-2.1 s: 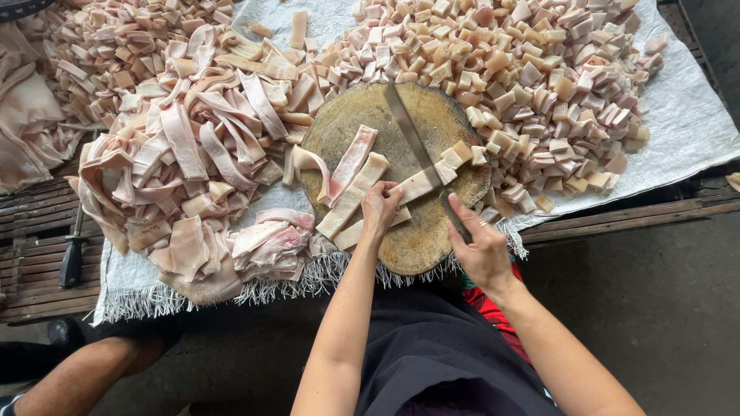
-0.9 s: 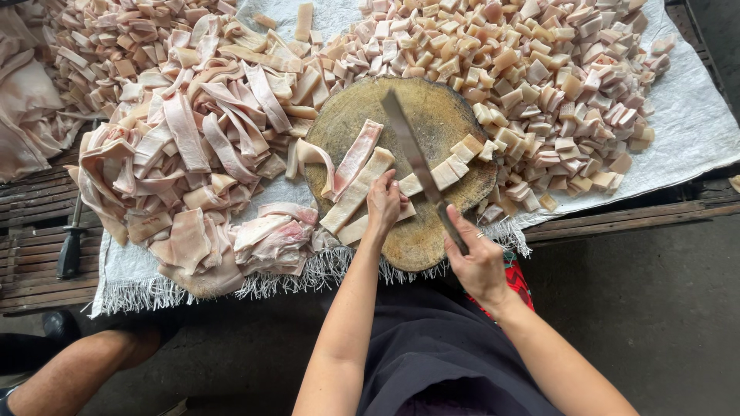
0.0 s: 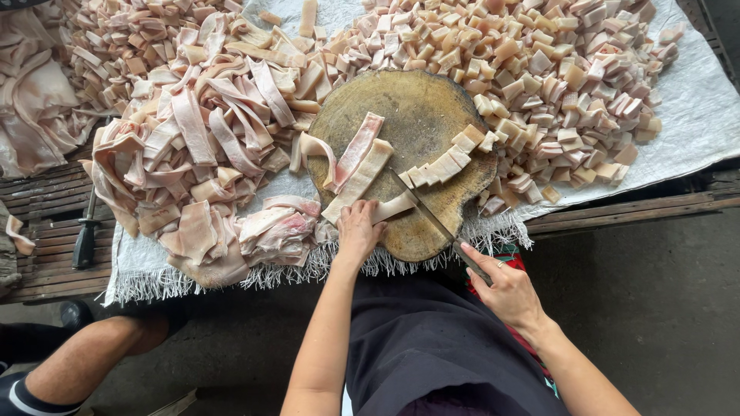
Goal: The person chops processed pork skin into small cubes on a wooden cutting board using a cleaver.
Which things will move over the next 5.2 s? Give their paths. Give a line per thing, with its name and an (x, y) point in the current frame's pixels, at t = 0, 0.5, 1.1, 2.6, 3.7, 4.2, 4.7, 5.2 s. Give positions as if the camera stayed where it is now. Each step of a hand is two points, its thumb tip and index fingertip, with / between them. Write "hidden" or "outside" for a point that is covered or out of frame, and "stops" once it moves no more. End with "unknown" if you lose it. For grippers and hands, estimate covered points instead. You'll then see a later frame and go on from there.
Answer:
cleaver: (430, 216) (445, 198) (466, 135) (463, 160) (438, 147) (450, 162) (461, 179) (469, 168)
short pork skin strip: (384, 210) (369, 210) (438, 163) (429, 180) (439, 178) (429, 183) hidden hidden
long yellowish pork skin strip: (358, 181) (358, 181) (358, 181) (358, 181) (358, 181) (368, 173) (369, 182) (410, 188)
left hand: (384, 222)/(373, 200) (374, 215)/(379, 209) (428, 194)/(429, 168) (411, 187)/(409, 182) (424, 184)/(424, 185) (365, 185)/(362, 175) (370, 208)/(354, 200) (389, 196)/(382, 197)
right hand: (468, 274)/(463, 243) (479, 239)/(468, 212) (492, 189)/(494, 159) (487, 219)/(493, 188) (465, 224)/(472, 190) (486, 234)/(490, 200) (492, 240)/(495, 209) (486, 239)/(496, 200)

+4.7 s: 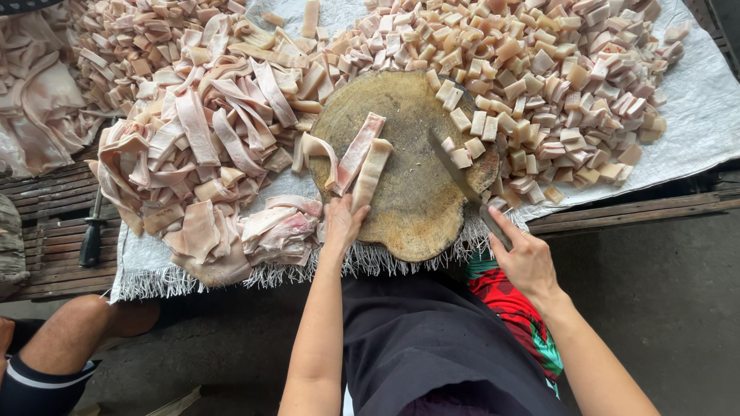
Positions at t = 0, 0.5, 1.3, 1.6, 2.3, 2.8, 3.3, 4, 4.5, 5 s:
cleaver: (459, 177) (467, 165) (439, 157) (439, 120) (421, 125) (419, 142) (415, 170) (396, 169) (398, 193) (384, 205)
long yellowish pork skin strip: (367, 180) (408, 186) (405, 188) (405, 190) (402, 191) (397, 193) (396, 196) (392, 199) (388, 205) (380, 211)
left hand: (368, 207)/(352, 198) (386, 195)/(380, 196) (378, 200)/(370, 195) (378, 202)/(368, 197) (382, 201)/(373, 198) (381, 203)/(375, 196) (380, 204)/(373, 198) (380, 207)/(375, 200) (377, 209)/(372, 203) (374, 209)/(370, 207)
right hand: (491, 238)/(493, 207) (485, 237)/(494, 198) (463, 216)/(465, 182) (470, 206)/(480, 171) (457, 215)/(467, 182) (453, 222)/(460, 188) (448, 232)/(451, 201) (437, 238)/(438, 204) (436, 249)/(436, 218) (423, 260)/(420, 228)

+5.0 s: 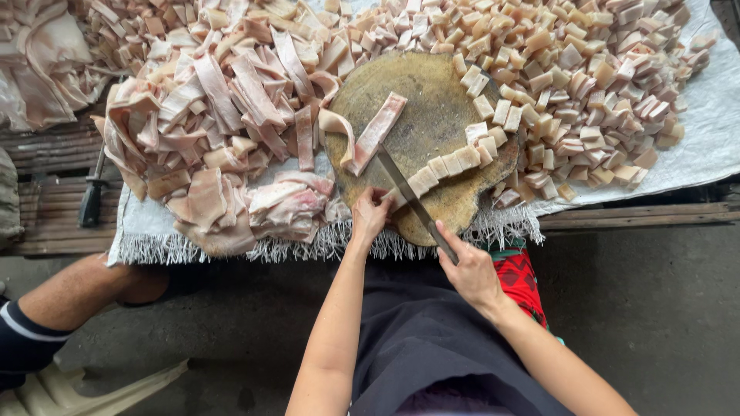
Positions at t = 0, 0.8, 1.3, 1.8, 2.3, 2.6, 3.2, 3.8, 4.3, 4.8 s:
cleaver: (405, 191) (408, 199) (507, 145) (541, 126) (550, 49) (535, 68) (512, 117) (533, 116) (523, 132) (521, 133)
long yellowish pork skin strip: (397, 198) (394, 195) (428, 175) (490, 146) hidden hidden hidden hidden hidden hidden
curved pink pork skin strip: (340, 125) (340, 125) (340, 125) (340, 125) (340, 125) (340, 125) (340, 125) (340, 125) (341, 124) (400, 94)
straight pink pork skin strip: (377, 133) (377, 133) (377, 133) (377, 133) (377, 133) (377, 133) (377, 133) (409, 91) (401, 111) (401, 111)
left hand: (390, 195)/(386, 193) (395, 203)/(386, 189) (422, 186)/(398, 165) (497, 165)/(468, 118) (513, 50)/(494, 10) (461, 50)/(450, 47) (421, 163)/(412, 160) (398, 95)/(398, 80) (354, 144)/(346, 143) (389, 90)/(399, 93)
right hand: (438, 251)/(439, 218) (445, 257)/(445, 222) (509, 225)/(531, 195) (527, 197)/(554, 170) (539, 122)/(562, 97) (547, 150)/(563, 117) (536, 180)/(541, 149) (546, 190)/(564, 160) (527, 205)/(549, 161) (527, 204)/(549, 165)

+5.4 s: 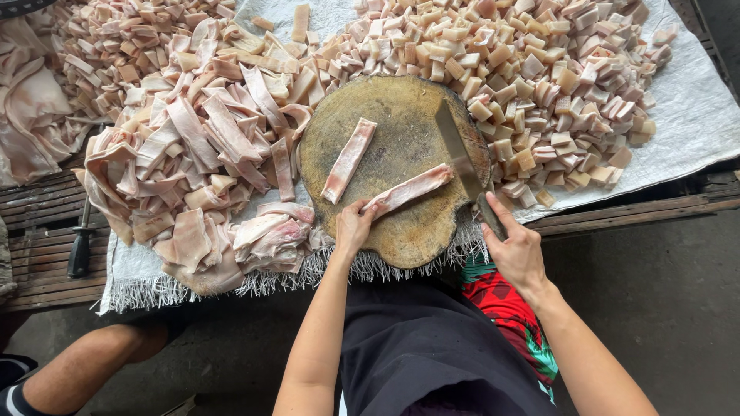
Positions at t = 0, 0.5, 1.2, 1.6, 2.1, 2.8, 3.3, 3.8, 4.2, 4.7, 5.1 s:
cleaver: (460, 159) (433, 170) (443, 121) (453, 158) (428, 174) (431, 124) (430, 169) (419, 183) (438, 178) (408, 186) (420, 186)
left hand: (375, 207)/(374, 202) (373, 208)/(372, 205) (371, 209)/(370, 205) (367, 209)/(365, 204) (376, 207)/(376, 203) (380, 204)/(380, 201) (378, 208)/(378, 204) (390, 202)/(388, 199) (382, 202)/(381, 200) (394, 201)/(393, 199) (392, 199)/(391, 198)
right hand: (482, 226)/(490, 191) (460, 232)/(459, 196) (470, 220)/(487, 188) (477, 221)/(485, 189) (454, 233)/(452, 200) (464, 221)/(478, 189) (459, 229)/(464, 196) (448, 241)/(447, 207) (466, 242)/(473, 212) (440, 245)/(437, 212) (453, 249)/(457, 214)

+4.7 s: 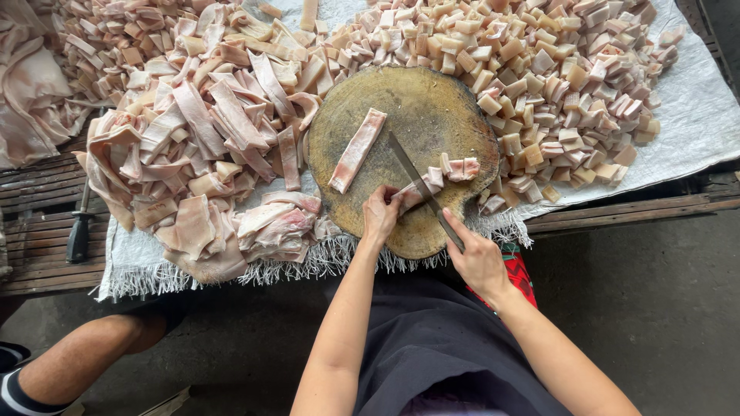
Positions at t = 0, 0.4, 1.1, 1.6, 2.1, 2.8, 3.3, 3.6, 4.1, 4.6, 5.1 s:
cleaver: (416, 179) (428, 179) (401, 184) (468, 137) (473, 153) (422, 187) (459, 166) (456, 168) (439, 139) (430, 171) (444, 144)
curved pink pork skin strip: (410, 194) (409, 194) (406, 204) (428, 183) (436, 162) (434, 149) hidden hidden hidden hidden hidden
straight pink pork skin strip: (357, 150) (357, 150) (357, 150) (357, 150) (357, 150) (360, 146) (383, 130) (406, 181) (400, 203) (384, 207) (405, 183)
left hand: (399, 194)/(398, 192) (397, 193)/(397, 191) (406, 210)/(402, 205) (414, 203)/(410, 171) (427, 171)/(424, 173) (348, 178)/(332, 170) (376, 131)/(382, 127) (382, 185)/(389, 185) (370, 215)/(367, 211) (357, 216)/(355, 210) (378, 192)/(375, 188)
right hand: (447, 239)/(445, 206) (460, 244)/(465, 209) (432, 243)/(433, 208) (488, 216)/(502, 182) (487, 222)/(502, 190) (456, 243)/(455, 212) (480, 232)/(488, 198) (477, 234)/(485, 200) (473, 232)/(485, 199) (457, 229)/(461, 194) (471, 213)/(478, 179)

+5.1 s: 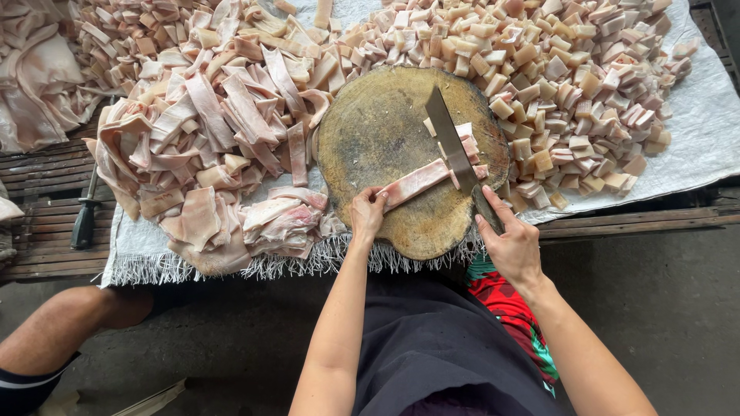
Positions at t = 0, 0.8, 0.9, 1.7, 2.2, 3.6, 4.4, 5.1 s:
cleaver: (454, 148) (448, 159) (444, 156) (445, 148) (430, 159) (422, 176) (426, 185) (414, 188)
straight pink pork skin strip: (412, 185) (408, 189) (408, 188) (406, 186) (409, 186) (415, 189) (414, 199) (406, 204)
left hand: (384, 193)/(381, 189) (383, 196)/(380, 194) (382, 196)/(380, 194) (382, 192)/(380, 189) (387, 190)/(385, 189) (401, 188)/(402, 187) (403, 193)/(403, 189) (396, 197)/(392, 189)
right hand: (478, 218)/(486, 185) (470, 222)/(479, 191) (468, 218)/(476, 186) (471, 214)/(477, 182) (459, 219)/(462, 189) (450, 235)/(451, 200) (454, 244)/(456, 212) (443, 246)/(446, 213)

